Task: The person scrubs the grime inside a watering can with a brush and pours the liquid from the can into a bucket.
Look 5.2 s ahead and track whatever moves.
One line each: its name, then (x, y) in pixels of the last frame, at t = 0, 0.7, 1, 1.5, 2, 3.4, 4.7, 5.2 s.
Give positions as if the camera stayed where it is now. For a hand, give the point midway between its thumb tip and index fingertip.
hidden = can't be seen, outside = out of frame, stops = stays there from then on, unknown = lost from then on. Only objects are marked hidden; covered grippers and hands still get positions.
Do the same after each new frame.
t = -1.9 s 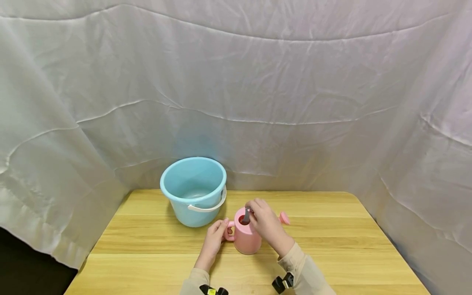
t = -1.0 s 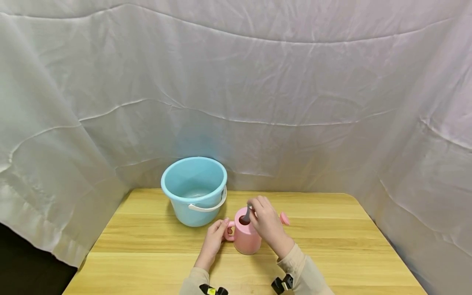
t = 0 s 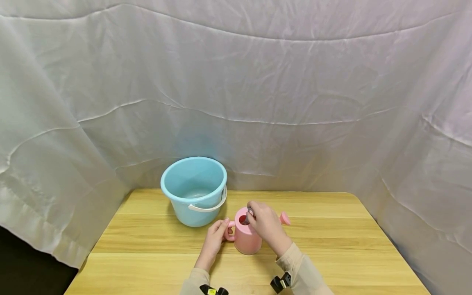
right hand: (250, 211) (249, 208) (250, 209) (251, 212) (247, 214) (241, 214) (244, 218) (243, 219)

